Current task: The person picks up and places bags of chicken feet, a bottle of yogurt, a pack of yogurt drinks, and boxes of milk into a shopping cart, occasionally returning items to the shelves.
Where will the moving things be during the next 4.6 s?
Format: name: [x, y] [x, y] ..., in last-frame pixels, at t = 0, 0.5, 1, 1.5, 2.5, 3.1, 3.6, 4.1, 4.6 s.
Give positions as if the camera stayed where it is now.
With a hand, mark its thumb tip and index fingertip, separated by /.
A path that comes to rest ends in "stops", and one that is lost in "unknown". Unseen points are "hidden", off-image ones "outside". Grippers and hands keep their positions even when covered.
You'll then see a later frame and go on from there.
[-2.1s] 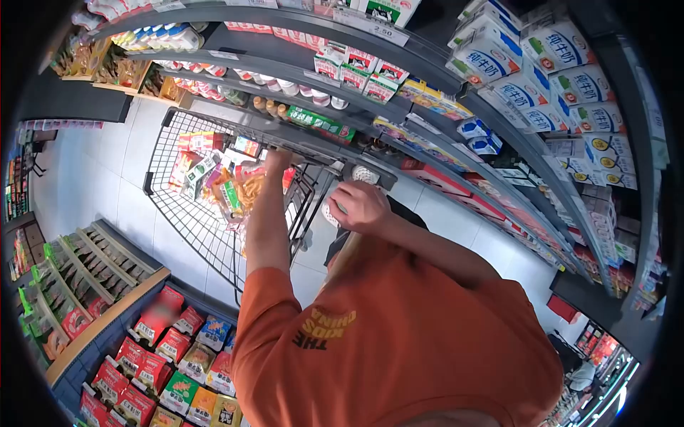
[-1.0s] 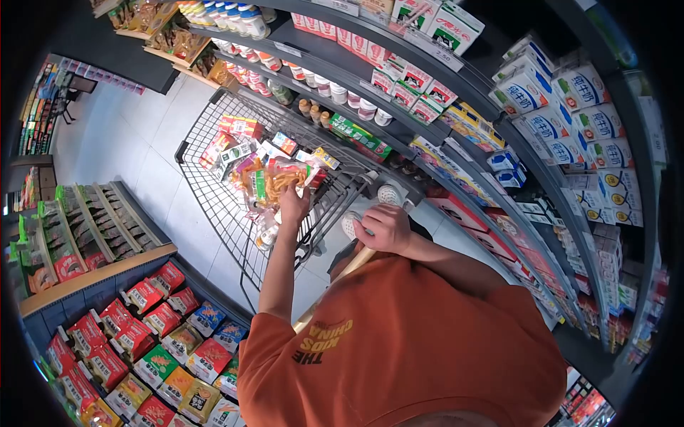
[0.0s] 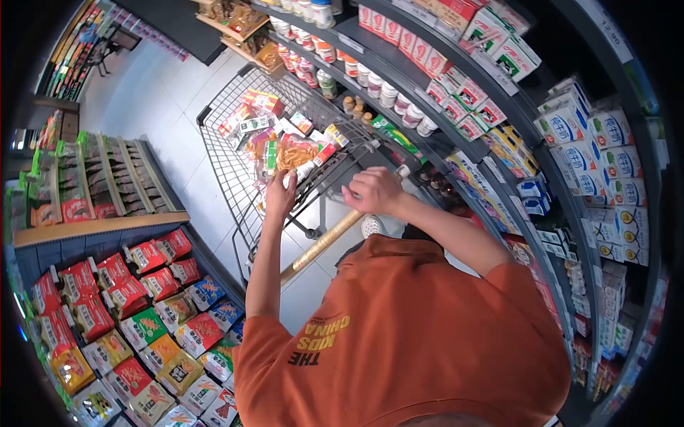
wire shopping cart: [280, 160] [258, 145] [249, 137] [233, 126] [200, 101] [193, 90] [189, 83] [189, 75] [189, 72]
left hand: [292, 173]/[285, 172] [257, 196]/[245, 193] [248, 180]/[235, 181] [221, 160]/[217, 152] [175, 123]/[175, 117] [168, 105]/[166, 104] [164, 95]/[162, 94] [161, 83]/[159, 84] [162, 76]/[161, 79]
right hand: [346, 191]/[358, 194] [295, 172]/[317, 171] [271, 151]/[293, 150] [243, 127]/[267, 127] [186, 89]/[202, 88] [178, 78]/[191, 77] [174, 71]/[187, 68] [170, 63]/[182, 63] [173, 56]/[184, 55]

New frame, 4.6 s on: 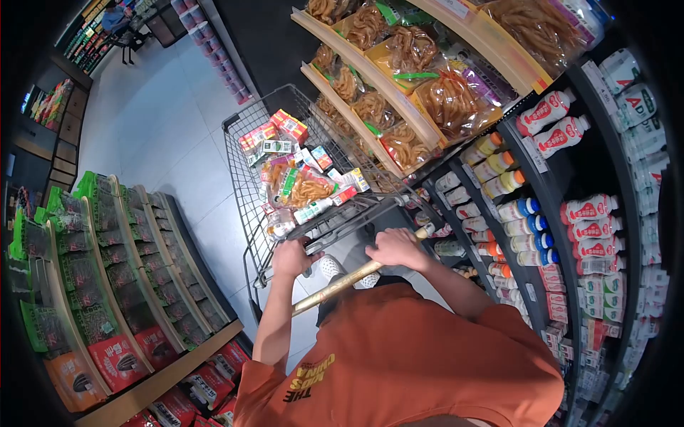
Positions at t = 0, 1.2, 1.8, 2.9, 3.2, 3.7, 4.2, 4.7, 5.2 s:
wire shopping cart: [299, 181] [299, 167] [306, 164] stops
purple-label bag of chicken feet: [455, 99] [455, 99] [455, 99] [455, 99] [455, 99] [455, 99] [455, 103] [449, 102] [431, 81]
left hand: [323, 255]/[307, 245] [310, 230]/[305, 216] [315, 227]/[310, 214] [318, 226]/[314, 213] stops
right hand: [371, 249]/[384, 247] [361, 217]/[375, 220] [372, 214]/[382, 216] [385, 205]/[399, 205] [384, 205]/[397, 206] [382, 199]/[394, 204] [464, 120]/[487, 116] [459, 110]/[480, 110] [448, 103]/[453, 97]

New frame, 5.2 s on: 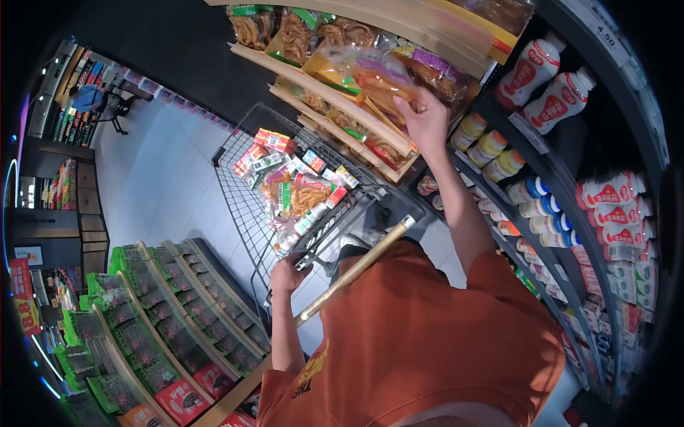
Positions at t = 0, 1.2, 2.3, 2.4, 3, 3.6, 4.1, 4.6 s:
purple-label bag of chicken feet: [376, 77] [232, 187] [279, 187] [274, 194] stops
green-label bag of chicken feet: [347, 37] [347, 37] [347, 37] [347, 37] [347, 37] [339, 48] [342, 50] [329, 57]
left hand: [313, 269]/[301, 254] [231, 202]/[224, 198] [303, 204]/[296, 192] [313, 209]/[307, 195] [324, 219]/[323, 216] [317, 227]/[315, 223] stops
right hand: [399, 102]/[405, 91] [359, 213]/[362, 210] [363, 217]/[370, 219] [363, 219]/[371, 221] [403, 136]/[405, 139] [351, 49]/[366, 28] [348, 35]/[361, 33] [331, 40]/[343, 43]

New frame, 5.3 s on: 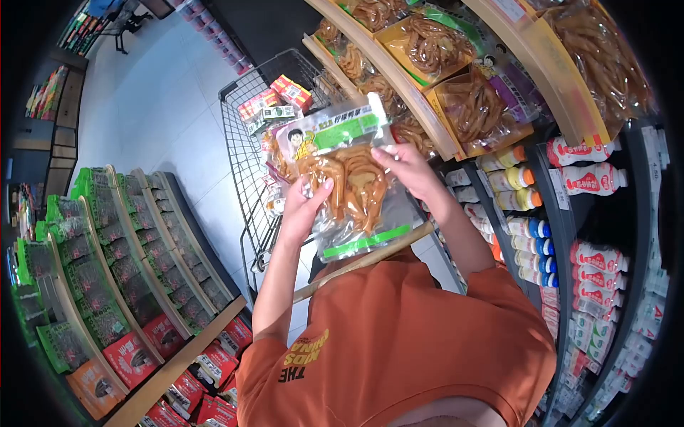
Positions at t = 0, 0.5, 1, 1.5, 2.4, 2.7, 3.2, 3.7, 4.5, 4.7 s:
wire shopping cart: [297, 149] [297, 149] [297, 149] [297, 149] [297, 149] [312, 162] [313, 169] [309, 184] [319, 198] [342, 208]
green-label bag of chicken feet: [347, 181] [350, 200] [268, 167] [299, 158] stops
left hand: [330, 182]/[327, 171] [328, 186]/[336, 189] [248, 167]/[257, 170] [287, 163]/[290, 164] [327, 204]/[321, 213] [332, 210]/[325, 219] [336, 217]/[328, 225] [333, 219]/[327, 222] [338, 235]/[334, 235] [354, 245]/[349, 247]
right hand: [374, 152]/[366, 158] [364, 183]/[361, 184] [368, 180]/[363, 183] [367, 182]/[363, 182] [365, 192]/[365, 190] [364, 204]/[367, 203] [366, 218]/[370, 210] [378, 231]/[386, 208] [389, 254]/[395, 228] [402, 269]/[407, 244]

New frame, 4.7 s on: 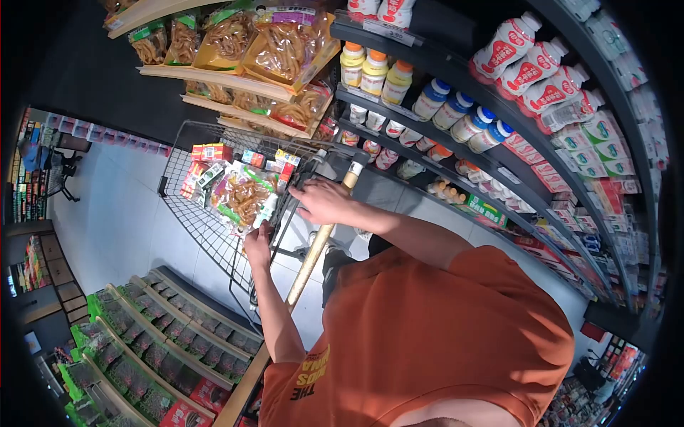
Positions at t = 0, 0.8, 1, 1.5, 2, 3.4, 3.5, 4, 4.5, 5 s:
wire shopping cart: [244, 199] [282, 204] [284, 205] [281, 210] [278, 214] [329, 229] [333, 230] [338, 227] [343, 232] [337, 228]
left hand: [262, 220]/[268, 226] [319, 230]/[318, 237] [329, 233]/[325, 237] [333, 235]/[327, 242] [333, 240]/[326, 244] [396, 274]/[376, 269] [404, 275]/[387, 262] [404, 266]/[395, 255] [402, 267]/[395, 255] [410, 267]/[401, 256]
right hand: [304, 213]/[294, 189] [361, 215]/[353, 198] [368, 217]/[359, 200] [370, 219]/[359, 202] [366, 226]/[356, 207] [424, 278]/[417, 259] [432, 279]/[424, 259] [443, 272]/[436, 251] [444, 272]/[436, 251] [440, 228]/[443, 203]

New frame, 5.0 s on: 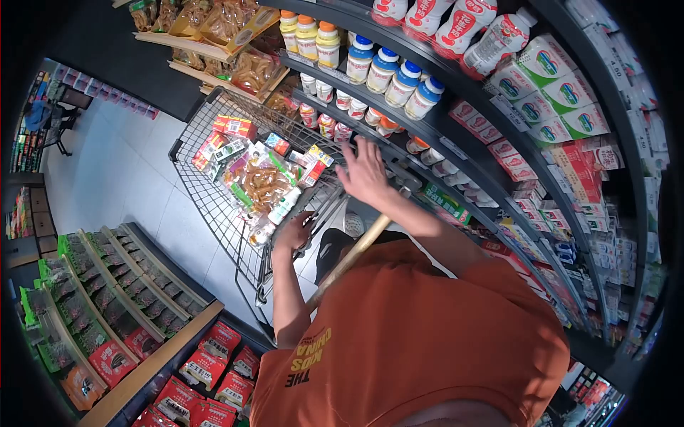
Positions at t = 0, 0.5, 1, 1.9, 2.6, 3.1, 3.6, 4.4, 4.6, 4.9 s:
wire shopping cart: [265, 184] [258, 189] [260, 201] [326, 225] [333, 220] [320, 211] [312, 204] stops
left hand: [316, 222]/[311, 212] [307, 219]/[307, 207] [317, 233]/[316, 221] [376, 262]/[372, 249] [306, 278]/[278, 284] [280, 265]/[281, 267] [273, 263]/[279, 268] stops
right hand: [342, 176]/[348, 150] [344, 167]/[348, 143] [363, 183]/[360, 158] [417, 214]/[422, 188] [397, 188]/[402, 177] [386, 169]/[391, 169] [379, 168]/[385, 168] [374, 161]/[378, 161] stops

